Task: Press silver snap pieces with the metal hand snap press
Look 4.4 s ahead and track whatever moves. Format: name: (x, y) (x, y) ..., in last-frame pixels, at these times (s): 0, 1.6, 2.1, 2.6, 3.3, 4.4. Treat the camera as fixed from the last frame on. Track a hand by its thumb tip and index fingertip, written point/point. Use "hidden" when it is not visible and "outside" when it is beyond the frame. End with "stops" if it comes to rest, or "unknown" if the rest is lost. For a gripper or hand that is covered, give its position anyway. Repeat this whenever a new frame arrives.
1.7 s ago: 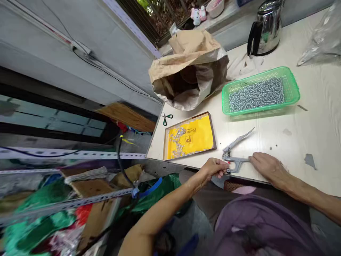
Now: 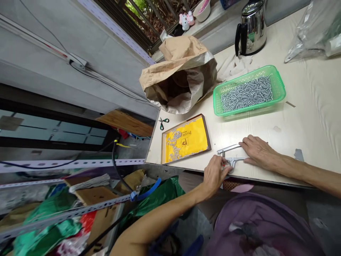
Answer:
metal hand snap press: (232, 157) (228, 150) (229, 158) (229, 158) (229, 157) (232, 156)
left hand: (230, 165)/(226, 160) (258, 174)/(254, 157) (189, 137)/(192, 137) (178, 134)/(182, 134) (223, 158)/(222, 161) (224, 163)/(223, 166)
right hand: (243, 156)/(241, 149) (218, 163)/(213, 163) (238, 108)/(234, 112) unknown

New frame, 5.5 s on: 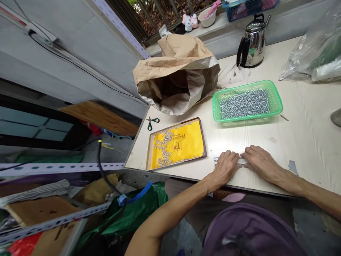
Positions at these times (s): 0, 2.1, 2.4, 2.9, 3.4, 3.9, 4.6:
metal hand snap press: (239, 161) (230, 166) (230, 166) (228, 165) stops
left hand: (241, 164)/(238, 159) (164, 142)/(170, 141) (175, 144)/(178, 145) (226, 170)/(219, 173) (226, 173)/(218, 177) (224, 173)/(218, 178) (222, 175)/(217, 180)
right hand: (244, 158)/(244, 159) (240, 164)/(237, 163) (238, 169)/(237, 168) (242, 168)/(240, 169) (245, 167)/(244, 173) (248, 169)/(242, 172) (242, 169)/(233, 145)

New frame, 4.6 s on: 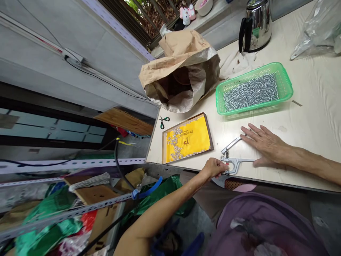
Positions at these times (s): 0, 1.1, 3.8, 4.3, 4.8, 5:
left hand: (229, 167)/(224, 172) (231, 168)/(228, 170) (196, 148)/(197, 151) (194, 150)/(195, 152) (194, 150)/(193, 154) (199, 151)/(200, 152)
right hand: (250, 160)/(239, 137) (252, 161)/(242, 140) (247, 122)/(246, 117) (246, 151)/(241, 148) (242, 157)/(243, 157) (246, 155)/(247, 161)

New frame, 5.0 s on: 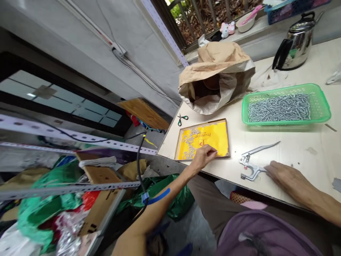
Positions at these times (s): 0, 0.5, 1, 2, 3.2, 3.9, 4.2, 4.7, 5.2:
metal hand snap press: (254, 166) (254, 166) (254, 166) (253, 168) (267, 162) (256, 160) (253, 156) (257, 166) (256, 165)
left hand: (216, 155)/(217, 156) (247, 171)/(244, 172) (244, 173)/(244, 174) (248, 174)/(243, 176) (266, 162)/(266, 160) (285, 186)/(285, 170) (257, 162)/(260, 154) (296, 199)/(286, 178) (293, 197)/(287, 176)
right hand: (268, 170)/(267, 176) (274, 174)/(270, 178) (274, 175)/(267, 176) (268, 170)/(263, 149) (273, 158)/(273, 162) (256, 156)/(253, 157) (241, 161)/(243, 165) (248, 164)/(248, 167) (242, 157)/(241, 159)

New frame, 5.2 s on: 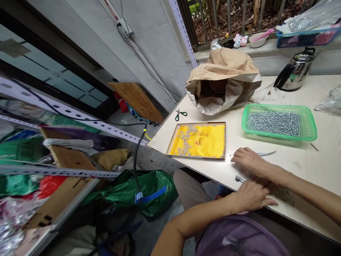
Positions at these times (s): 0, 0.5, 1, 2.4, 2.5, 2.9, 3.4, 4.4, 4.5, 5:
metal hand snap press: (248, 171) (248, 170) (256, 168) (253, 173) stops
right hand: (236, 162)/(234, 164) (256, 155)/(256, 159) (238, 166)/(233, 164) (232, 139)/(229, 138) (224, 136)/(222, 138) (208, 134)/(207, 138) (208, 138)/(210, 141) (208, 134)/(206, 135) (211, 133)/(207, 134) (205, 135)/(206, 137)

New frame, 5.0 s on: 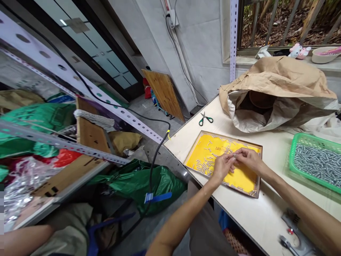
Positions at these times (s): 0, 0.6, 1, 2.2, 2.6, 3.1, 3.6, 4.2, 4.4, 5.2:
left hand: (235, 158)/(237, 157) (232, 165)/(231, 169) (230, 158)/(228, 158) (218, 154)/(221, 152) (228, 153)/(230, 153) (226, 159)/(226, 157) (229, 163)/(231, 167) (209, 156)/(211, 161) (206, 155)/(208, 154) (208, 152)/(212, 153)
right hand: (233, 155)/(232, 157) (234, 156)/(233, 157) (230, 152)/(231, 156) (227, 151)/(224, 154) (231, 151)/(230, 154) (230, 154)/(228, 157) (227, 157)/(231, 162) (211, 148)/(212, 152) stops

